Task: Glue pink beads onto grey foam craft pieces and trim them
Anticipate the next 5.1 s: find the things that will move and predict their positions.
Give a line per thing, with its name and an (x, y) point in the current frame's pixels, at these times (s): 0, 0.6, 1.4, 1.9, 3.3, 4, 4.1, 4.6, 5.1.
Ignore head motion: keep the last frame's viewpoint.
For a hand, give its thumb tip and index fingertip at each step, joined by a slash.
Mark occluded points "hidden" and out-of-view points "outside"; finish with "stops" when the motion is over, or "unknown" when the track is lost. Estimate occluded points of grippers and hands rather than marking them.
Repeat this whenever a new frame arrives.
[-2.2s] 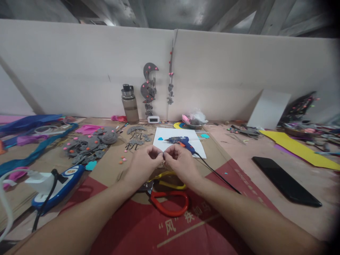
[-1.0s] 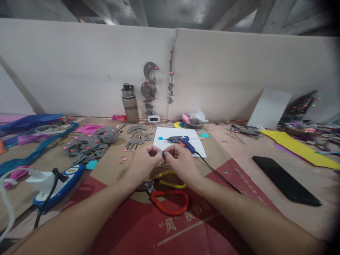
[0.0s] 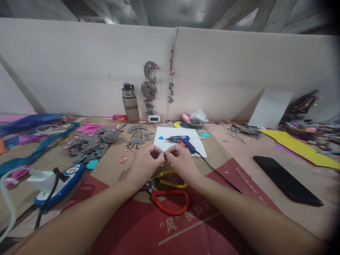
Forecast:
scissors with red and yellow handles: (156, 187) (156, 187) (156, 187) (156, 187) (166, 149) (168, 145) stops
small blue foam piece with string: hidden (160, 152) (162, 156) (146, 141) (122, 124) (143, 138) stops
left hand: (163, 155)/(163, 157) (161, 150)/(157, 155) (162, 156)/(159, 158) (147, 138)/(144, 140) (121, 123)/(121, 123) (142, 138)/(142, 137) (142, 137)/(141, 138) (141, 138)/(140, 139) (141, 139)/(140, 141)
right hand: (166, 154)/(166, 155) (172, 148)/(167, 148) (167, 155)/(164, 155) (168, 150)/(167, 155) (174, 160)/(164, 145) (177, 152)/(170, 140) (177, 153)/(170, 140) (176, 154)/(168, 142) (173, 153)/(167, 142)

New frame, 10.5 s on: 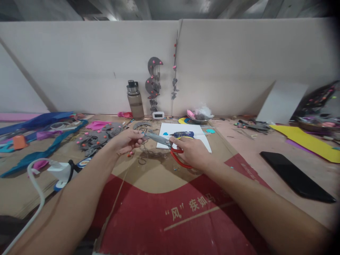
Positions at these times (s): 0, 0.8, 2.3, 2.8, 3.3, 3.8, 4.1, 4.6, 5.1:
left hand: (144, 137)/(144, 139) (146, 133)/(144, 135) (145, 132)/(143, 134) (146, 132)/(144, 133) (148, 131)/(146, 131) stops

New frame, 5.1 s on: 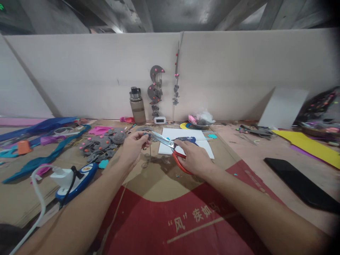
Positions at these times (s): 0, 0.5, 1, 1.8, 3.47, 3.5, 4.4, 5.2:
scissors with red and yellow handles: (173, 146) (173, 147) (173, 148) (173, 148) hidden hidden (173, 175) (174, 176)
small blue foam piece with string: (149, 137) (150, 137) (150, 138) (150, 138) (146, 130) (147, 130) (134, 126) (110, 118)
left hand: (150, 135)/(149, 135) (151, 136)/(149, 136) (151, 136)/(150, 136) (151, 137)/(150, 137) (147, 132)/(145, 131) (148, 132)/(146, 132) (135, 128)/(134, 126) (113, 118)/(112, 118)

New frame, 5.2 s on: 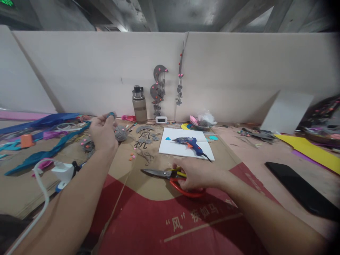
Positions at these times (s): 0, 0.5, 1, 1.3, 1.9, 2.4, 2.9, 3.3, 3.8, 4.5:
scissors with red and yellow handles: (173, 175) (169, 185) stops
blue hot glue gun: (190, 143) (190, 143) (190, 143) (190, 143) (188, 141) (189, 132) (179, 133) (177, 135) stops
small blue foam piece with string: (112, 115) (172, 144) (172, 146) (169, 146) (151, 133) (160, 139) (157, 137) stops
left hand: (115, 115)/(114, 115) (171, 146)/(172, 146) (173, 146)/(171, 146) (169, 145)/(168, 147) (153, 133)/(149, 134) (161, 138)/(159, 138) (158, 138)/(156, 138) stops
right hand: (183, 185)/(176, 174) (169, 155)/(172, 136) (175, 149)/(173, 151) (176, 149)/(175, 152) (189, 140)/(188, 141) (194, 143)/(193, 140) (181, 148)/(179, 139) (179, 146)/(178, 136) stops

